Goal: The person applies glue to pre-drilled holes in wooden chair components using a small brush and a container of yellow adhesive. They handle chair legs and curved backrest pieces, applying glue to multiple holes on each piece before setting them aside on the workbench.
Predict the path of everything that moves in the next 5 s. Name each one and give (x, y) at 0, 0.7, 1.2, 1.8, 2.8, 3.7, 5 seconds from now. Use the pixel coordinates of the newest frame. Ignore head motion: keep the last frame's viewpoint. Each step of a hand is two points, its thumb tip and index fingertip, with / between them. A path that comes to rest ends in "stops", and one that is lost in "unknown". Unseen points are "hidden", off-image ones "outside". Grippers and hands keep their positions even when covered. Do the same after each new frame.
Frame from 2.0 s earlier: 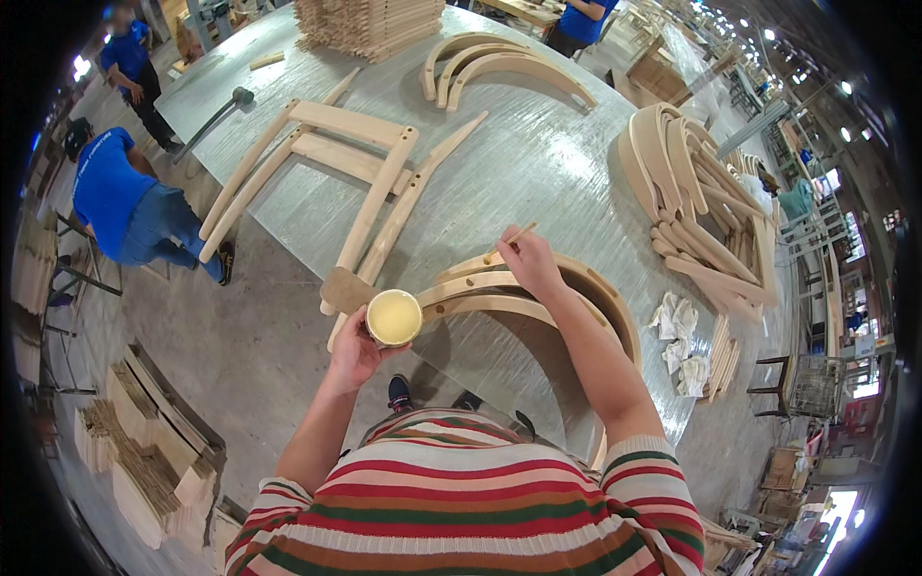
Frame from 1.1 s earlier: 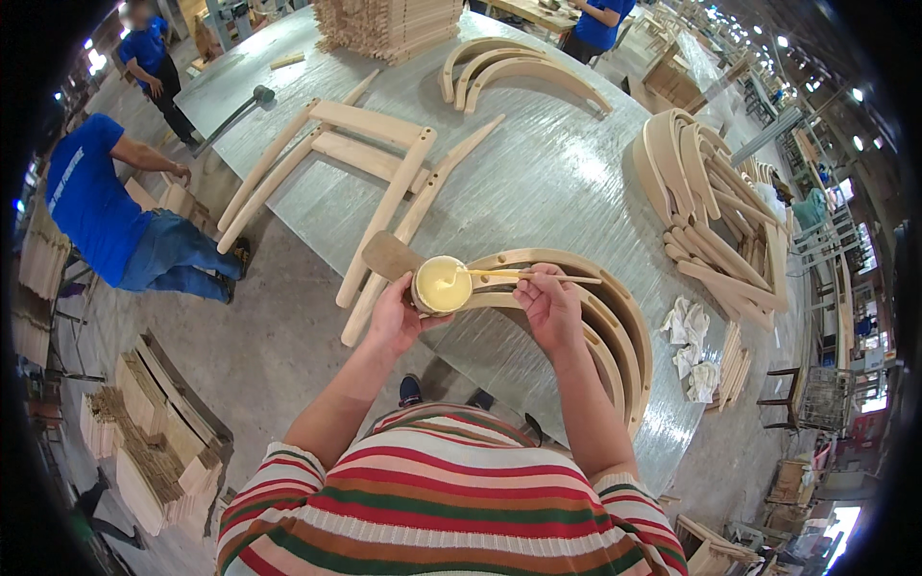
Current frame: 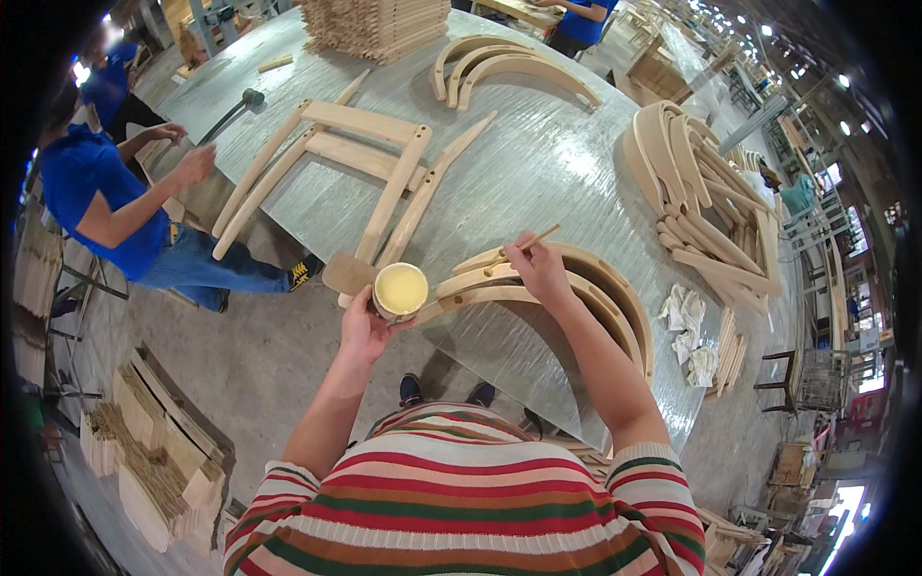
cup of yellow glue with brown flap: (399, 291) (423, 303) (430, 319) (401, 332) (398, 320) (579, 373) (564, 392)
thin wooden glue brush: (527, 243) (502, 260) (508, 301) (509, 277) (508, 289) (628, 388) (677, 361)
left hand: (370, 288)/(389, 279) (387, 299)/(409, 293) (396, 319)/(417, 309) (369, 332)/(388, 320) (367, 310)/(390, 305) (559, 356)/(572, 355) (543, 383)/(557, 379)
right hand: (509, 250)/(520, 256) (477, 266)/(485, 272) (514, 290)/(511, 293) (494, 277)/(502, 280) (484, 293)/(494, 299) (642, 383)/(634, 390) (670, 358)/(675, 363)

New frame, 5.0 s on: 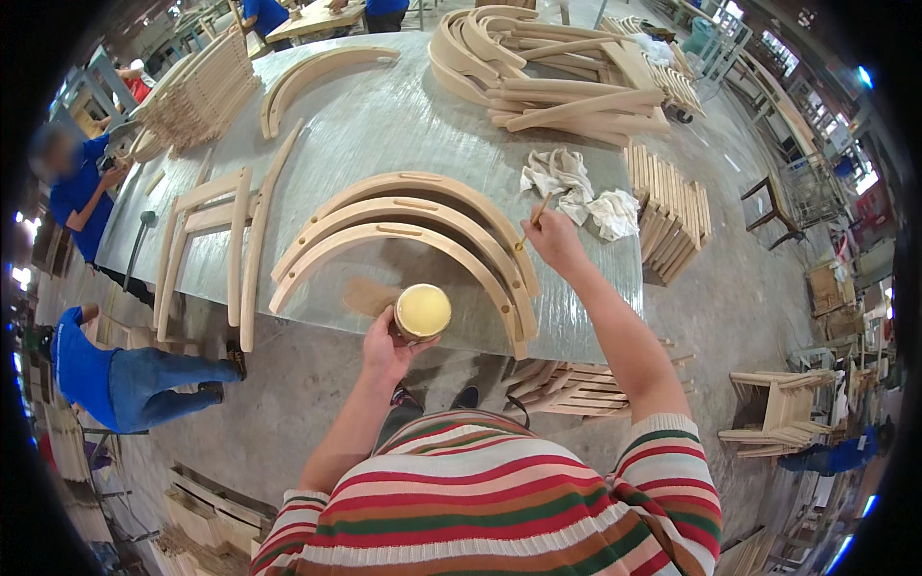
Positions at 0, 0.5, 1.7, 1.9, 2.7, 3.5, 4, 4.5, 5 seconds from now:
cup of yellow glue with brown flap: (422, 311) (450, 306) (462, 300) (446, 307) (450, 307) (451, 305) (445, 302) (449, 305) (417, 315)
thin wooden glue brush: (534, 219) (517, 260) (564, 261) (541, 265) (555, 256) (518, 288) (523, 291) (557, 281) (516, 297)
left hand: (389, 310)/(410, 302) (416, 299)/(436, 293) (431, 290)/(453, 286) (417, 301)/(438, 296) (418, 299)/(440, 296) (419, 298)/(439, 293) (413, 297)/(434, 291) (415, 300)/(440, 295) (387, 314)/(410, 306)
right hand: (522, 221)/(535, 223) (499, 260)/(507, 269) (550, 259)/(560, 264) (530, 267)/(542, 270) (533, 258)/(542, 268) (504, 286)/(509, 291) (533, 281)/(531, 286) (558, 272)/(558, 281) (508, 297)/(520, 298)

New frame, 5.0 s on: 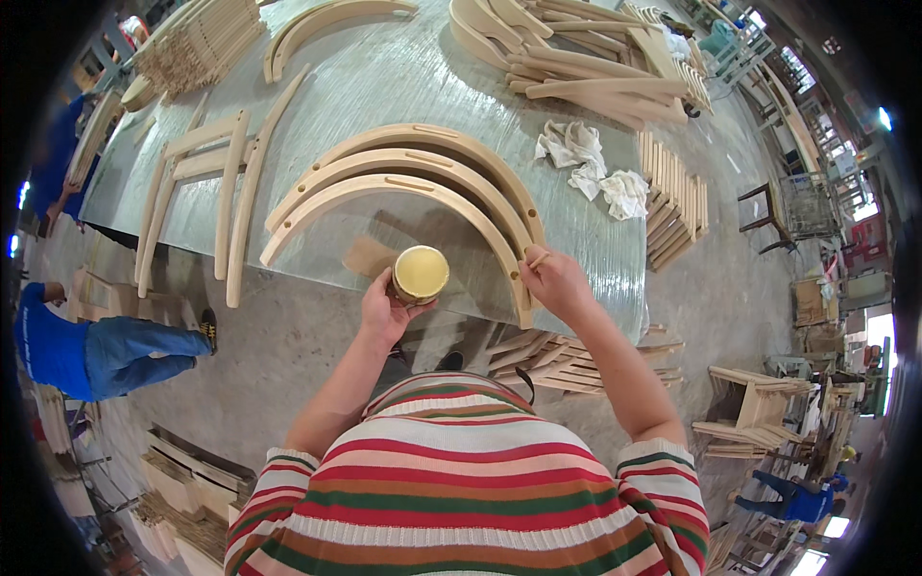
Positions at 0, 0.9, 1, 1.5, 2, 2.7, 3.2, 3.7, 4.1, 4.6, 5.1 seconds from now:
cup of yellow glue with brown flap: (421, 274) (413, 206) (407, 196) (405, 153) (372, 139) (365, 135) (367, 136) (368, 135) (374, 138) (389, 140) (407, 131)
thin wooden glue brush: (532, 264) (495, 170) (480, 161) (462, 156) (486, 143) (454, 132) (439, 120) (441, 125) (480, 127) (456, 113) (453, 132)
left hand: (390, 270)/(414, 263) (379, 189)/(407, 192) (374, 179)/(402, 182) (377, 138)/(404, 142) (349, 132)/(371, 134) (343, 128)/(366, 129) (344, 129)/(367, 129) (344, 126)/(368, 128) (349, 130)/(372, 131) (362, 128)/(387, 130) (379, 120)/(403, 123)
right hand: (523, 263)/(535, 266) (474, 164)/(485, 181) (464, 156)/(469, 169) (476, 147)/(471, 159) (482, 133)/(482, 143) (447, 129)/(453, 137) (432, 121)/(438, 120) (439, 123)/(446, 125) (478, 122)/(488, 127) (454, 105)/(459, 114) (476, 130)/(470, 142)

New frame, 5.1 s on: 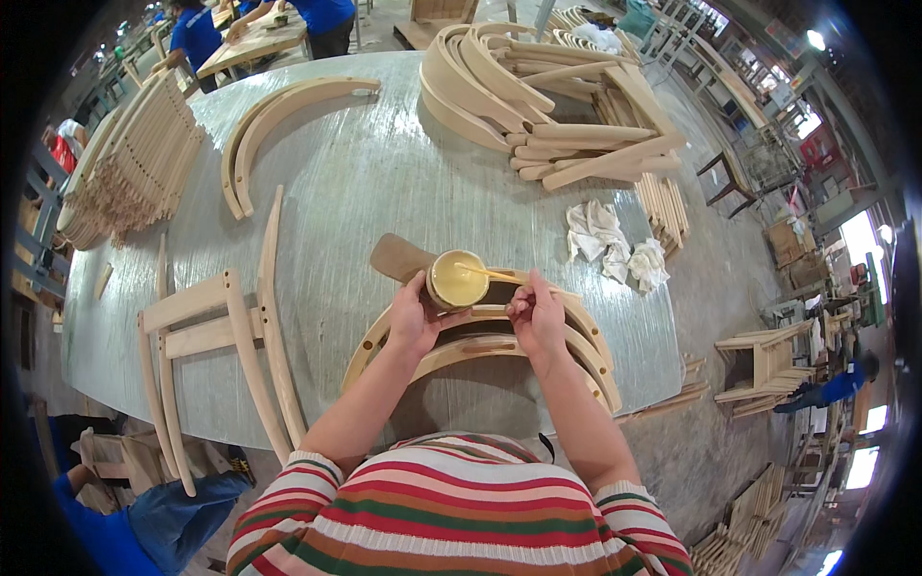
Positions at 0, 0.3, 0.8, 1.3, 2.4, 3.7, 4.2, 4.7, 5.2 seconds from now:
cup of yellow glue with brown flap: (457, 281) (418, 273) (395, 280) (401, 282) (415, 285) (432, 288) (445, 297) (468, 295) (410, 291)
thin wooden glue brush: (513, 278) (546, 268) (543, 270) (526, 280) (533, 290) (552, 287) (539, 295) (541, 298) (545, 317)
left hand: (420, 274)/(445, 270) (386, 274)/(408, 267) (367, 283)/(387, 271) (372, 285)/(392, 272) (381, 284)/(405, 274) (395, 284)/(419, 278) (409, 292)/(434, 286) (431, 287)/(454, 283) (379, 289)/(404, 283)
right hand: (537, 272)/(534, 287) (552, 258)/(553, 268) (531, 271)/(538, 271) (516, 278)/(523, 278) (518, 284)/(522, 285) (539, 290)/(540, 286) (549, 290)/(545, 289) (556, 294)/(552, 301) (543, 310)/(543, 316)

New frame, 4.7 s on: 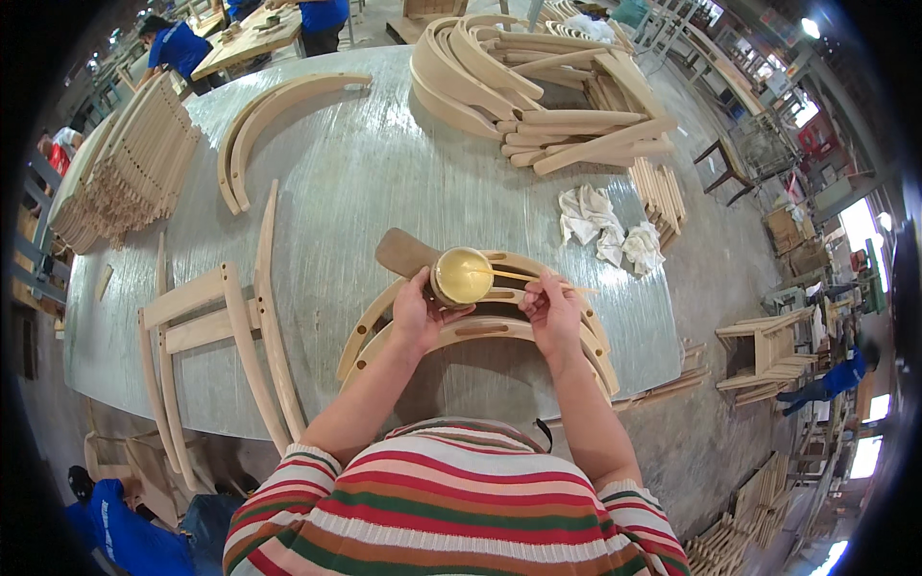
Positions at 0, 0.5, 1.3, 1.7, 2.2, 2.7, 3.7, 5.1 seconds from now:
cup of yellow glue with brown flap: (461, 278) (404, 275) (396, 275) (399, 275) (406, 275) (408, 277) (419, 278) (472, 294)
thin wooden glue brush: (533, 279) (538, 299) (545, 297) (545, 303) (543, 304) (497, 316) (545, 305) (530, 302)
left hand: (423, 271)/(447, 266) (372, 274)/(398, 268) (368, 274)/(392, 265) (369, 274)/(392, 264) (377, 270)/(400, 262) (379, 272)/(403, 265) (382, 267)/(400, 263) (431, 284)/(454, 280)
right hand: (548, 274)/(545, 282) (536, 292)/(537, 298) (532, 296)/(537, 300) (526, 304)/(532, 305) (525, 301)/(529, 300) (489, 311)/(496, 310) (532, 306)/(537, 301) (546, 298)/(545, 302)

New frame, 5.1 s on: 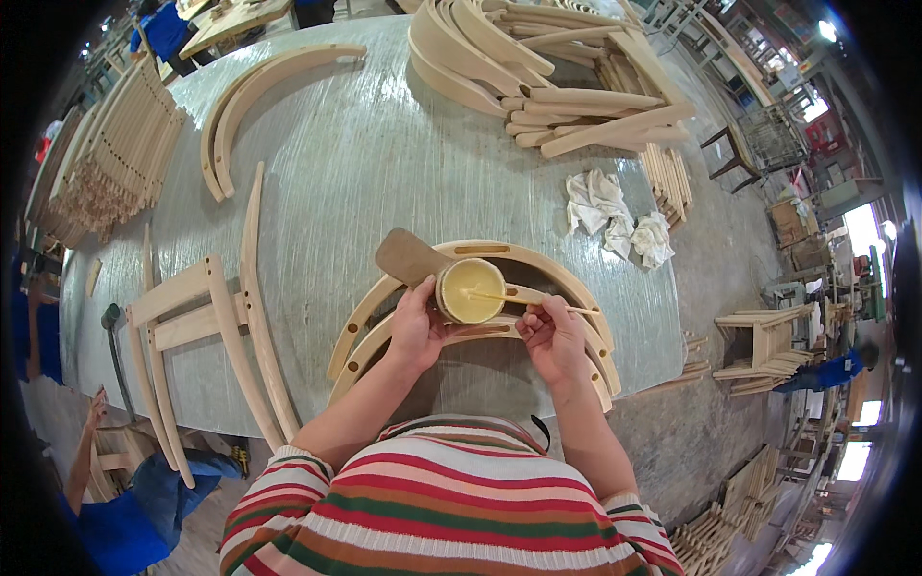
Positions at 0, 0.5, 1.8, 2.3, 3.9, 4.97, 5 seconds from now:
cup of yellow glue with brown flap: (470, 291) (387, 268) (406, 279) (403, 285) (437, 316) (354, 304) (351, 302)
thin wooden glue brush: (533, 302) (547, 297) (539, 312) (553, 310) (550, 328) (529, 333) (526, 331)
left hand: (426, 280)/(450, 274) (353, 269)/(379, 259) (367, 273)/(388, 265) (363, 279)/(387, 269) (400, 310)/(424, 302) (321, 307)/(343, 289) (320, 306)/(342, 289)
right hand: (551, 298)/(549, 303) (543, 295)/(545, 293) (525, 313)/(529, 309) (536, 309)/(538, 306) (561, 324)/(559, 320) (542, 328)/(541, 332) (540, 327)/(539, 332)

